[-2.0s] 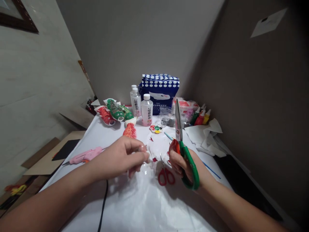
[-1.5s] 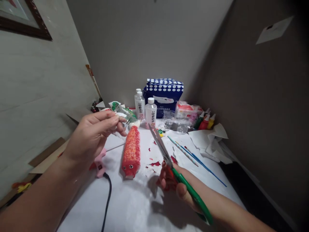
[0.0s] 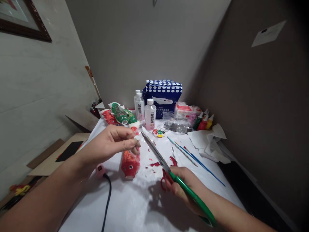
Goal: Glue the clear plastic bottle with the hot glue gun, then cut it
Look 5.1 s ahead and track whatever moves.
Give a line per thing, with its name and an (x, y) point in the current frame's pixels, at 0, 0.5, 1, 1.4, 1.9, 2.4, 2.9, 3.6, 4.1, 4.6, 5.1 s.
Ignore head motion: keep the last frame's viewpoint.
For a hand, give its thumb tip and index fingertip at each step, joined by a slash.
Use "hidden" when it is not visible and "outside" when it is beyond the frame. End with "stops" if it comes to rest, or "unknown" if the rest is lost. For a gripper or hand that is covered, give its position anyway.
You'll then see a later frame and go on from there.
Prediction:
large scissors with green and red handles: (169, 172) (166, 171) (170, 168) (169, 169) (168, 166) (166, 175) (167, 174) (168, 171) stops
small clear plastic piece: (140, 141) (145, 151) (141, 149) (140, 146) (138, 143) (127, 128) (136, 140) (142, 148) (145, 141) (145, 139) (132, 125)
left hand: (140, 142)/(138, 151) (149, 154)/(140, 160) (139, 156)/(146, 150) (138, 150)/(139, 152) (137, 148)/(137, 151) (127, 133)/(126, 134) (136, 145)/(135, 149) (143, 148)/(137, 154) (146, 142)/(141, 147) (147, 141)/(143, 144) (130, 126)/(130, 128)
right hand: (167, 185)/(171, 192) (173, 184)/(167, 193) (174, 165)/(169, 200) (170, 168)/(165, 199) (172, 162)/(167, 192) (181, 189)/(165, 201) (178, 190)/(169, 194) (183, 180)/(162, 192) (169, 170)/(173, 203) unknown

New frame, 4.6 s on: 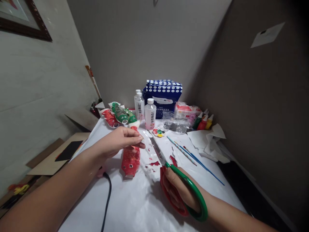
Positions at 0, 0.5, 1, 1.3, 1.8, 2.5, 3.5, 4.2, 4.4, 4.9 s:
large scissors with green and red handles: (168, 168) (167, 168) (167, 170) (166, 171) (166, 172) (166, 171) (169, 171) (177, 157) (181, 154) (178, 156)
small clear plastic piece: (145, 138) (133, 124) (136, 139) (135, 138) (136, 139) (139, 137) (145, 142) (155, 147) (163, 162) (162, 168)
left hand: (147, 140)/(143, 143) (131, 125)/(130, 127) (138, 138)/(134, 143) (137, 138)/(132, 143) (137, 138)/(133, 145) (140, 137)/(132, 152) (149, 142)/(138, 155) (156, 146)/(151, 156) (164, 162)/(153, 173) (162, 171)/(159, 184)

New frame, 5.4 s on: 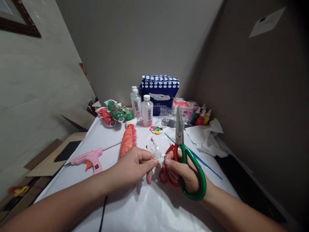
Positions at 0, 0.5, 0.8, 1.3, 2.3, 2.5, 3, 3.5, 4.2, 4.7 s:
large scissors with green and red handles: (181, 146) (179, 150) (179, 147) (175, 150) (174, 153) (171, 160) (162, 171) (161, 169) (162, 170) (163, 170)
small clear plastic piece: (161, 160) (162, 175) (161, 169) (160, 169) (149, 150) (139, 135) (147, 140) (147, 142) stops
left hand: (159, 161)/(154, 175) (161, 182)/(156, 192) (164, 174)/(158, 184) (163, 174)/(155, 177) (151, 150)/(142, 158) (141, 136)/(132, 146) (147, 140)/(140, 149) (147, 143)/(141, 154) stops
right hand: (165, 158)/(168, 164) (163, 164)/(166, 172) (166, 160)/(166, 164) (163, 168)/(165, 175) (175, 157)/(170, 174) (186, 168)/(164, 182) (170, 187)/(157, 190) (169, 183)/(155, 189) (176, 184)/(157, 189) (178, 191)/(162, 191)

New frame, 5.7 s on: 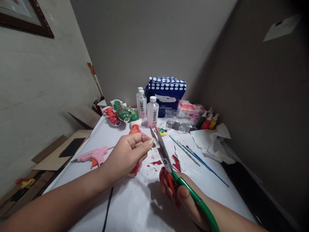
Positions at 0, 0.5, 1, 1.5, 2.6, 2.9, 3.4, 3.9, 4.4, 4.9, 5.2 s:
small clear plastic piece: (155, 142) (154, 145) (153, 143) (157, 143) (157, 143) (159, 146) (159, 147) (160, 148) (158, 149) (159, 147) (156, 147)
left hand: (155, 140)/(148, 150) (156, 142)/(150, 148) (155, 142)/(147, 150) (158, 140)/(155, 156) (158, 145)/(148, 159) (160, 148)/(150, 162) (159, 150)/(148, 166) (160, 148)/(150, 162) (158, 150)/(146, 165) (161, 150)/(150, 164) (157, 147)/(146, 165)
right hand: (186, 190)/(170, 194) (188, 191)/(166, 191) (187, 193)/(174, 195) (177, 191)/(166, 196) (190, 196)/(166, 190) (192, 198)/(160, 180) (200, 201)/(168, 189) (187, 198)/(158, 180) (192, 202)/(166, 190) (193, 198)/(169, 189) (193, 199)/(171, 192)

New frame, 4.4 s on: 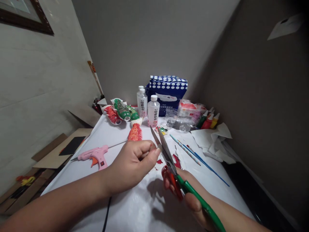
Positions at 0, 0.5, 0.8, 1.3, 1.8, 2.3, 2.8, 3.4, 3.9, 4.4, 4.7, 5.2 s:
small clear plastic piece: (159, 148) (160, 146) (158, 146) (159, 148) (157, 148) (160, 142) (158, 140) (158, 146) (154, 145) (157, 142) (154, 142) (153, 142)
left hand: (159, 150)/(147, 165) (163, 150)/(151, 163) (158, 147)/(147, 164) (159, 149)/(145, 164) (155, 151)/(142, 165) (160, 147)/(157, 159) (156, 142)/(152, 153) (155, 145)/(146, 161) (153, 146)/(145, 160) (157, 142)/(153, 147) (154, 142)/(152, 147) (152, 142)/(150, 153)
right hand: (194, 202)/(167, 190) (195, 198)/(169, 188) (195, 200)/(172, 192) (196, 206)/(162, 190) (199, 202)/(171, 194) (206, 197)/(168, 194) (201, 196)/(167, 197) (205, 199)/(167, 193) (200, 193)/(179, 195) (191, 189)/(162, 199) (193, 196)/(166, 197) (189, 196)/(175, 193)

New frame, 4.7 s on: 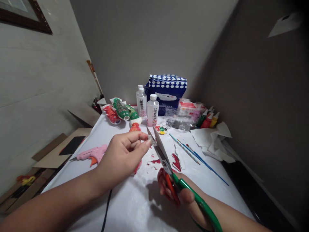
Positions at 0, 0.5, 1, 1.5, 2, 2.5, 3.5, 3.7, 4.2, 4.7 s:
left hand: (153, 141)/(151, 146) (151, 141)/(149, 151) (156, 139)/(152, 144) (157, 139)/(152, 148) (152, 141)/(150, 150) (150, 142)/(145, 157) (155, 140)/(150, 151) (156, 140)/(148, 150) (153, 142)/(145, 154) (153, 145)/(145, 158)
right hand: (192, 194)/(165, 196) (188, 194)/(174, 192) (180, 194)/(168, 198) (174, 194)/(167, 198) (183, 197)/(163, 188) (175, 187)/(174, 190) (179, 189)/(171, 195) (171, 192)/(169, 195) (182, 194)/(163, 189) (184, 193)/(172, 192)

